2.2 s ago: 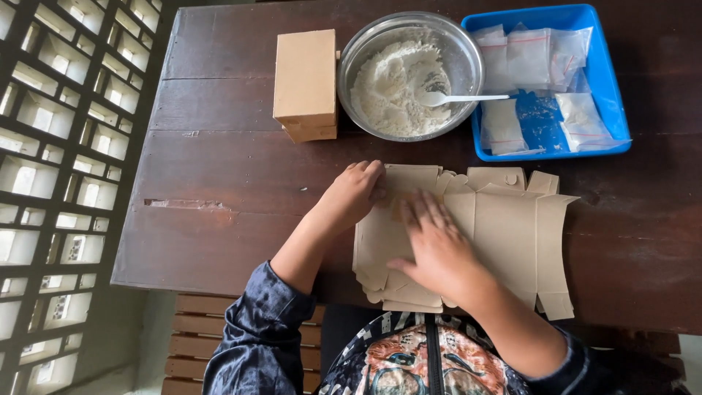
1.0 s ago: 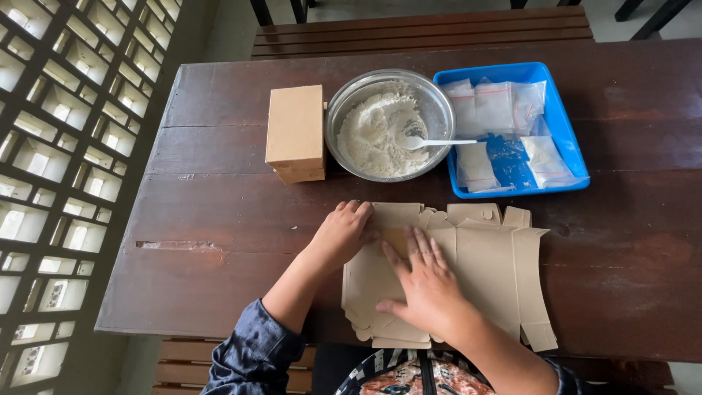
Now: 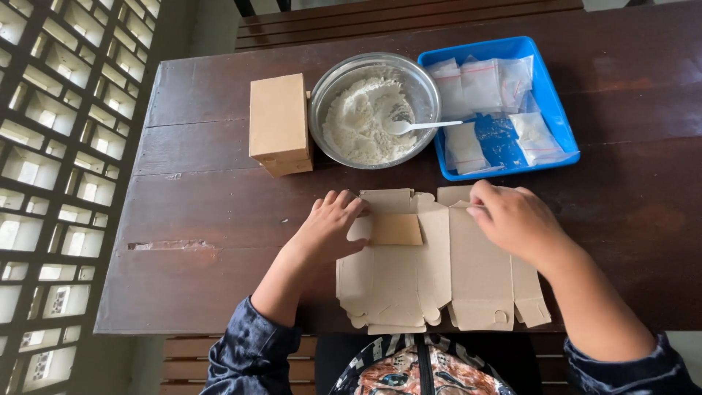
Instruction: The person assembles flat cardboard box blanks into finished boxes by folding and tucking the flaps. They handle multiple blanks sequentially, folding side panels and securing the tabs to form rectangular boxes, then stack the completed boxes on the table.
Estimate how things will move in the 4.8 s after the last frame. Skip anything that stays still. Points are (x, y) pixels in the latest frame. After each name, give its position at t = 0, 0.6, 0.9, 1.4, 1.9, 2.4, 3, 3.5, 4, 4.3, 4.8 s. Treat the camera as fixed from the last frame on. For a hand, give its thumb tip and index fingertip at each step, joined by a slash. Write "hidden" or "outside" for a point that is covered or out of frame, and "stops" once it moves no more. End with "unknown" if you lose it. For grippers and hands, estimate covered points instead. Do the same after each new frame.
brown cardboard box blank: (441, 263) (441, 254) (440, 262) (441, 274) (421, 217) (398, 244) (403, 261) (400, 265) (409, 268) stops
left hand: (363, 248)/(361, 213) (363, 225)/(373, 206) (365, 219)/(374, 210) (365, 222)/(375, 206) (351, 186)/(335, 137) (372, 202)/(394, 163) (405, 231)/(419, 224) (406, 255)/(421, 231) (422, 280)/(421, 228) (422, 283)/(411, 227) (415, 290)/(399, 230)
right hand: (476, 212)/(481, 209) (516, 210)/(532, 211) (505, 242)/(526, 233) (416, 227)/(404, 151) (457, 132)/(476, 130) (484, 247)/(524, 218) (459, 228)/(448, 194) (458, 234)/(452, 202) (417, 289)/(432, 223) (410, 295)/(418, 227) (400, 284)/(414, 221)

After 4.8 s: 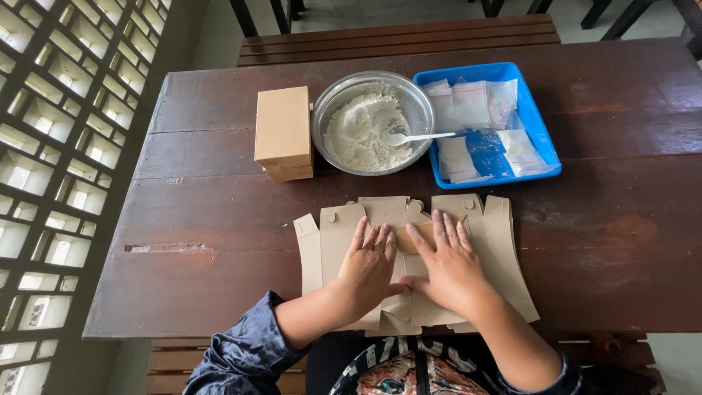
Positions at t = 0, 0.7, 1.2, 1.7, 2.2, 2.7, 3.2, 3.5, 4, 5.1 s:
brown cardboard box blank: (401, 272) (398, 274) (398, 274) (400, 274) (417, 281) (416, 279) (415, 279) (415, 279) (420, 281) (437, 279)
left hand: (411, 291)/(395, 234) (412, 289)/(408, 239) (414, 294)/(395, 238) (371, 240)/(380, 226) (385, 247)/(397, 232) (385, 247)/(396, 241) (385, 264)/(389, 236) (386, 263)/(381, 236) (368, 241)/(374, 241) (368, 258)/(379, 250)
right hand: (396, 285)/(410, 225) (413, 268)/(437, 221) (394, 282)/(403, 229) (448, 239)/(431, 227) (457, 272)/(453, 238) (426, 286)/(423, 235) (388, 297)/(393, 236) (406, 291)/(424, 236) (417, 270)/(418, 221) (383, 300)/(392, 239)

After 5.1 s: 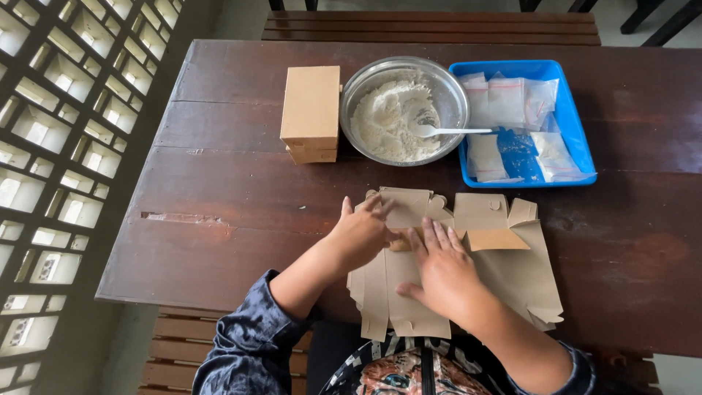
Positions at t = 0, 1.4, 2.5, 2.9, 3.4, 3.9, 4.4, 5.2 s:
left hand: (387, 248)/(398, 242) (377, 243)/(381, 240) (390, 242)/(392, 239) (386, 259)/(391, 243) (391, 267)/(374, 254) (381, 245)/(356, 246) (360, 225)/(359, 214) (355, 237)/(355, 227)
right hand: (398, 292)/(412, 231) (369, 288)/(385, 229) (402, 275)/(395, 237) (400, 277)/(407, 230) (385, 287)/(388, 228) (362, 295)/(372, 241) (366, 293)/(383, 227) (356, 291)/(365, 229)

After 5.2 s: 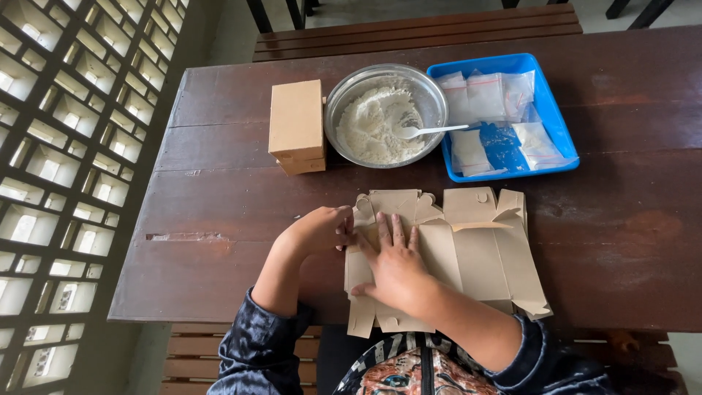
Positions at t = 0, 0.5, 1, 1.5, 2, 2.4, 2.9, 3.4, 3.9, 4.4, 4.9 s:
brown cardboard box blank: (443, 272) (442, 272) (443, 270) (444, 275) (436, 255) (450, 247) (424, 251) (425, 278) (417, 280) (410, 281) (408, 283)
left hand: (349, 241)/(348, 231) (345, 250)/(348, 224) (354, 255)/(351, 229) (353, 228)/(351, 218) (361, 204)/(358, 202) (387, 230)/(387, 210) (365, 220)/(363, 189) (381, 209)/(410, 190) (384, 214)/(409, 195) (377, 215)/(378, 192) (364, 213)/(372, 194)
right hand: (351, 293)/(356, 232) (352, 291)/(362, 233) (357, 292)/(370, 232) (399, 240)/(395, 228) (433, 200)/(436, 199) (447, 183)/(457, 187) (446, 173)/(449, 176) (444, 214)/(451, 164) (454, 198)/(435, 195) (414, 260)/(433, 205) (378, 279)/(396, 210)

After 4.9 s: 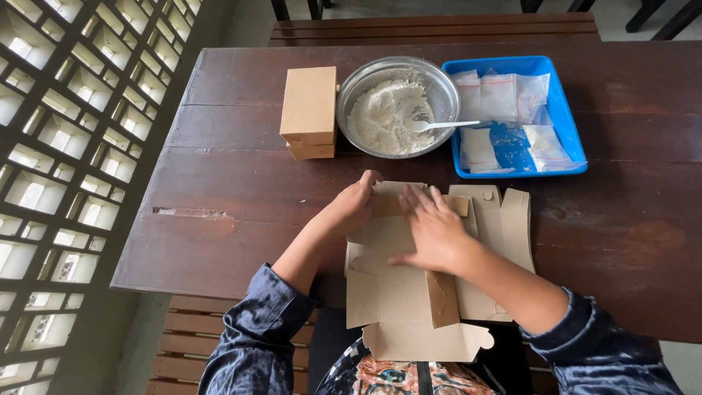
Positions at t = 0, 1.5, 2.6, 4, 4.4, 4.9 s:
brown cardboard box blank: (408, 272) (411, 273) (413, 272) (414, 254) stops
left hand: (369, 201)/(379, 183) (358, 213)/(367, 182) (384, 209)/(377, 193) (380, 271)/(396, 236) (380, 269)/(392, 235) (369, 270)/(398, 235)
right hand: (380, 265)/(401, 200) (379, 259)/(395, 200) (417, 188)/(419, 191) (473, 256)/(437, 207) (497, 233)/(512, 217) (416, 286)/(428, 274)

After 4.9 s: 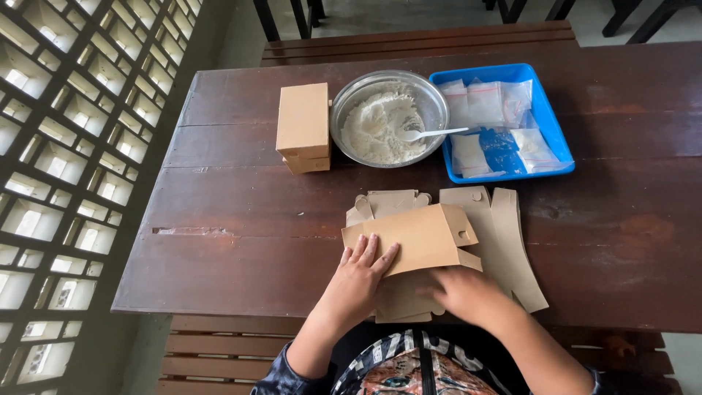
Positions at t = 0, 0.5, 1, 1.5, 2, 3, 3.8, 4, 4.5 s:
left hand: (370, 280)/(396, 243) (402, 289)/(402, 252) (400, 290)/(384, 246) (390, 286)/(368, 243) (400, 281)/(381, 240) (386, 272)/(358, 221) (374, 276)/(357, 225) (389, 275)/(363, 219) (413, 313)/(404, 226)
right hand: (416, 292)/(427, 280) (471, 233)/(459, 202) (387, 258)/(390, 217) (370, 259)/(349, 226) (392, 275)/(387, 234) (387, 271)/(390, 226) (388, 281)/(383, 228) (414, 263)/(410, 211) (426, 290)/(412, 231)

